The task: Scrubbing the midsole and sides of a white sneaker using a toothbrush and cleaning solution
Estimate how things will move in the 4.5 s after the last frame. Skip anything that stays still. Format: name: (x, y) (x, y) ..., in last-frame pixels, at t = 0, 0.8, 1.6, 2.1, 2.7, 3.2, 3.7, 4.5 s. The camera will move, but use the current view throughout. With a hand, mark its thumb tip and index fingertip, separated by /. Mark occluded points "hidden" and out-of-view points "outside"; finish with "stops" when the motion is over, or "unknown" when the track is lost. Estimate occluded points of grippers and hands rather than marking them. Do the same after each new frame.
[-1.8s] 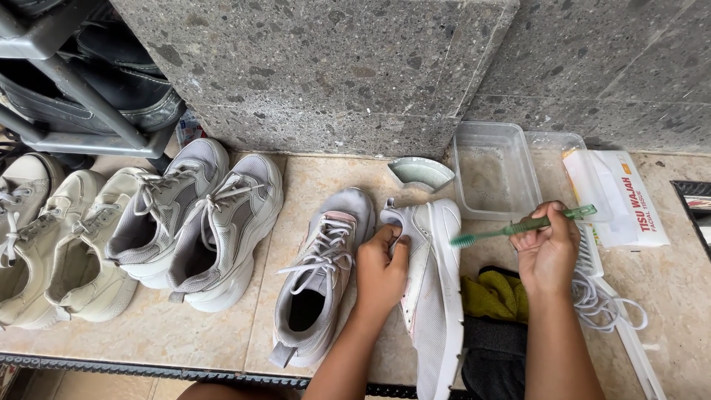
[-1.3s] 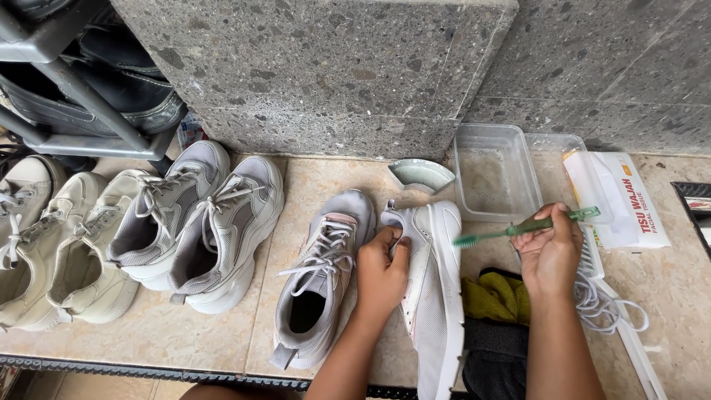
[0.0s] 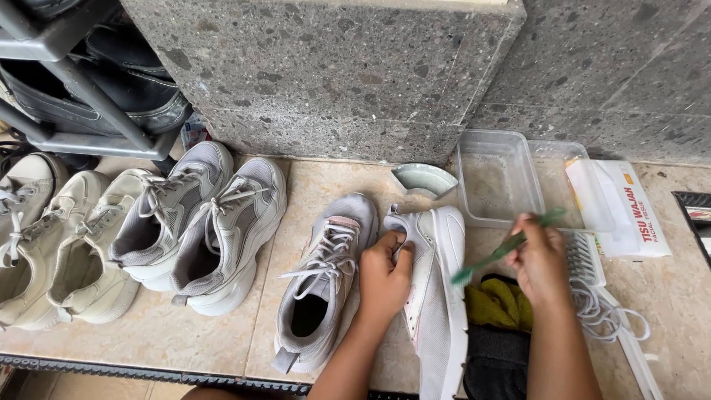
green toothbrush: (509, 246) (515, 240) (465, 211) (465, 206) (517, 204) (527, 228) (497, 256) (496, 260)
white sneaker without laces: (435, 300) (435, 298) (431, 285) (429, 286) (428, 285) (432, 283) stops
left hand: (406, 246)/(411, 253) (403, 246)/(410, 254) (393, 258)/(380, 266) (393, 257)/(379, 268) (392, 257)/(385, 268) (389, 249)/(384, 260) (391, 255)/(382, 263) (395, 252)/(384, 261)
right hand: (525, 215)/(514, 233) (531, 213)/(526, 229) (477, 222)/(476, 216) (473, 222)/(468, 217) (532, 213)/(522, 212) (571, 213)/(552, 221) (519, 221)/(512, 243) (491, 244)/(510, 240)

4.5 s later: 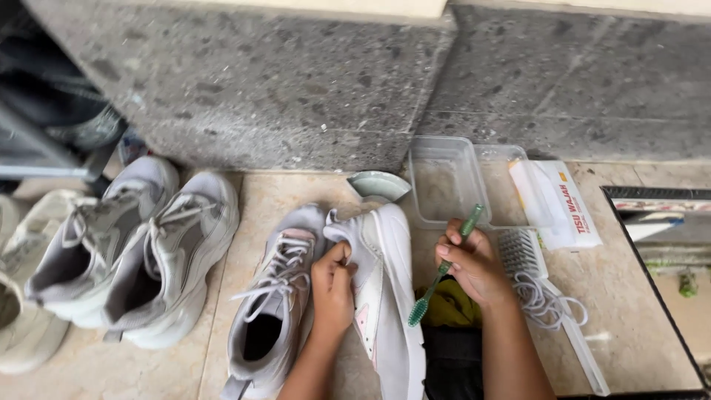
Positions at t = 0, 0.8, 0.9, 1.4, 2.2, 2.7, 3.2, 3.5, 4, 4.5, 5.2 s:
green toothbrush: (446, 264) (439, 267) (439, 267) (437, 267) (438, 265) (437, 266) (437, 265) (438, 262) (447, 247) (446, 248) (440, 253)
right hand: (440, 250)/(458, 245) (431, 252)/(450, 248) (431, 251)/(449, 248) (428, 250)/(444, 246) (432, 249)/(446, 245) (431, 250)/(444, 246) (430, 248)/(444, 244) (431, 245)/(444, 242) (445, 232)/(452, 238) (445, 233)/(451, 233) (438, 237)/(443, 236)

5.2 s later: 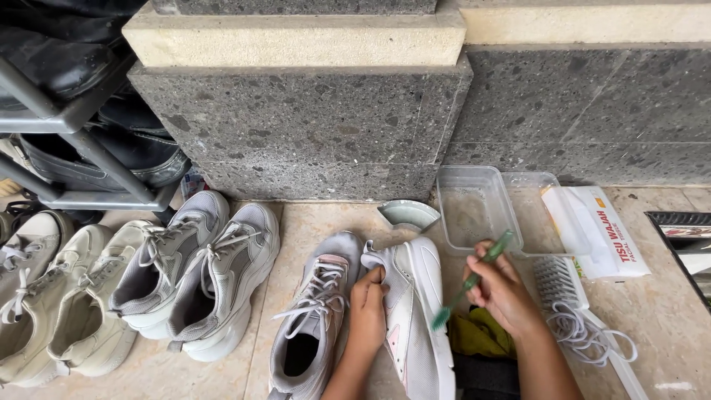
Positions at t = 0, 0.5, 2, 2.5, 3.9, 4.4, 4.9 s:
green toothbrush: (473, 278) (485, 263) (467, 284) (464, 287) (486, 268) (476, 267) (476, 267)
left hand: (382, 286)/(379, 296) (382, 285)/(379, 297) (383, 287)/(375, 298) (383, 287)/(375, 297) (383, 288)/(376, 299) (383, 287)/(376, 298) (433, 295)/(399, 293)
right hand: (470, 262)/(475, 261) (487, 249)/(497, 253) (461, 268)/(466, 267) (457, 272)/(466, 268) (489, 252)/(493, 253) (480, 253)/(483, 249) (476, 254)/(483, 253)

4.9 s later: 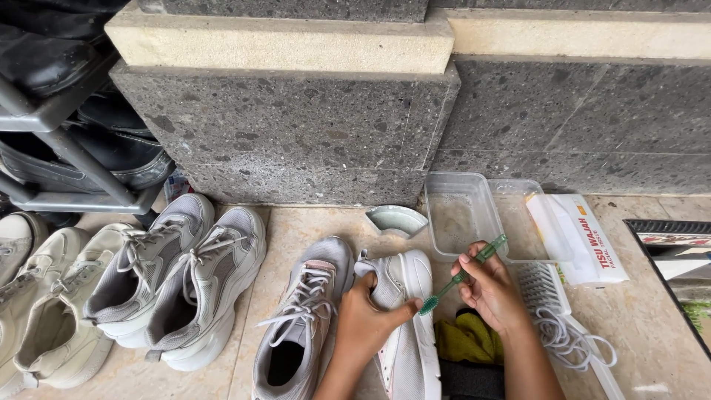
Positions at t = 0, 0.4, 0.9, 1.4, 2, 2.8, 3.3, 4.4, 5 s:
green toothbrush: (463, 273) (466, 272) (457, 285) (478, 268) (473, 267) (453, 306) (464, 287) (458, 283) (496, 242)
left hand: (421, 301)/(387, 299) (423, 308)/(387, 298) (419, 295)/(390, 289) (404, 284)/(380, 304) (402, 286)/(376, 304) (394, 284)/(373, 306) (385, 282)/(379, 300) (385, 279)/(381, 297) (384, 279)/(383, 296)
right hand: (464, 260)/(471, 259) (463, 258)/(472, 259) (450, 268)/(461, 267) (479, 251)/(490, 258) (470, 258)/(472, 260) (441, 287)/(450, 280) (457, 270)/(467, 266) (458, 262)/(465, 259) (499, 242)/(505, 242)

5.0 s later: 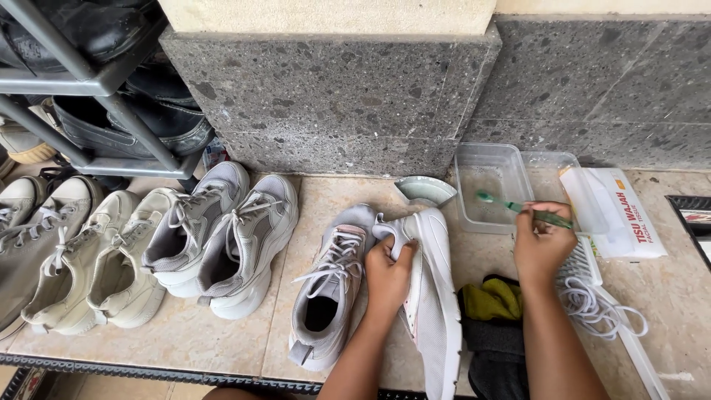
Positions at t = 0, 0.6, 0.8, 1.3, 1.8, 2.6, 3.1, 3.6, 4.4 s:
green toothbrush: (526, 210) (515, 214) (520, 214) (535, 209) (524, 213) (497, 238) (495, 227) (492, 242) (501, 240)
left hand: (411, 242)/(410, 257) (412, 240)/(410, 255) (411, 239)/(402, 256) (426, 243)/(404, 262) (430, 244)/(403, 263) (417, 245)/(413, 263) (413, 244)/(412, 259) stops
right hand: (528, 210)/(535, 210) (524, 205)/(521, 200) (522, 204)/(521, 198) (548, 207)/(563, 207) (552, 204)/(556, 213) (522, 215)/(523, 219) (520, 214)/(525, 217) (509, 219)/(514, 221) (520, 215)/(528, 221)

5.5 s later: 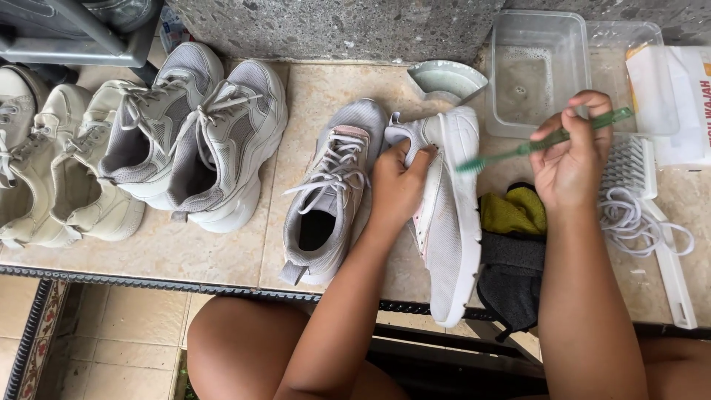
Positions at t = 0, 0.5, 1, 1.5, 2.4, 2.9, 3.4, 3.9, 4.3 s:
green toothbrush: (544, 141) (549, 140) (545, 147) (533, 167) (519, 166) (523, 160) (503, 181) (520, 166) (525, 165)
left hand: (430, 148)/(408, 169) (430, 148)/(411, 168) (430, 148)/(410, 169) (430, 148)/(413, 169) (431, 149)/(405, 171) (431, 149)/(403, 169) (428, 152)/(423, 175) stops
right hand: (564, 111)/(571, 107) (569, 114)/(579, 107) (560, 120)/(568, 118) (539, 133)/(543, 139) (522, 130)/(523, 129) (525, 129)/(536, 124) (498, 153)/(512, 132) (522, 138)/(544, 126) (525, 138)/(554, 130)

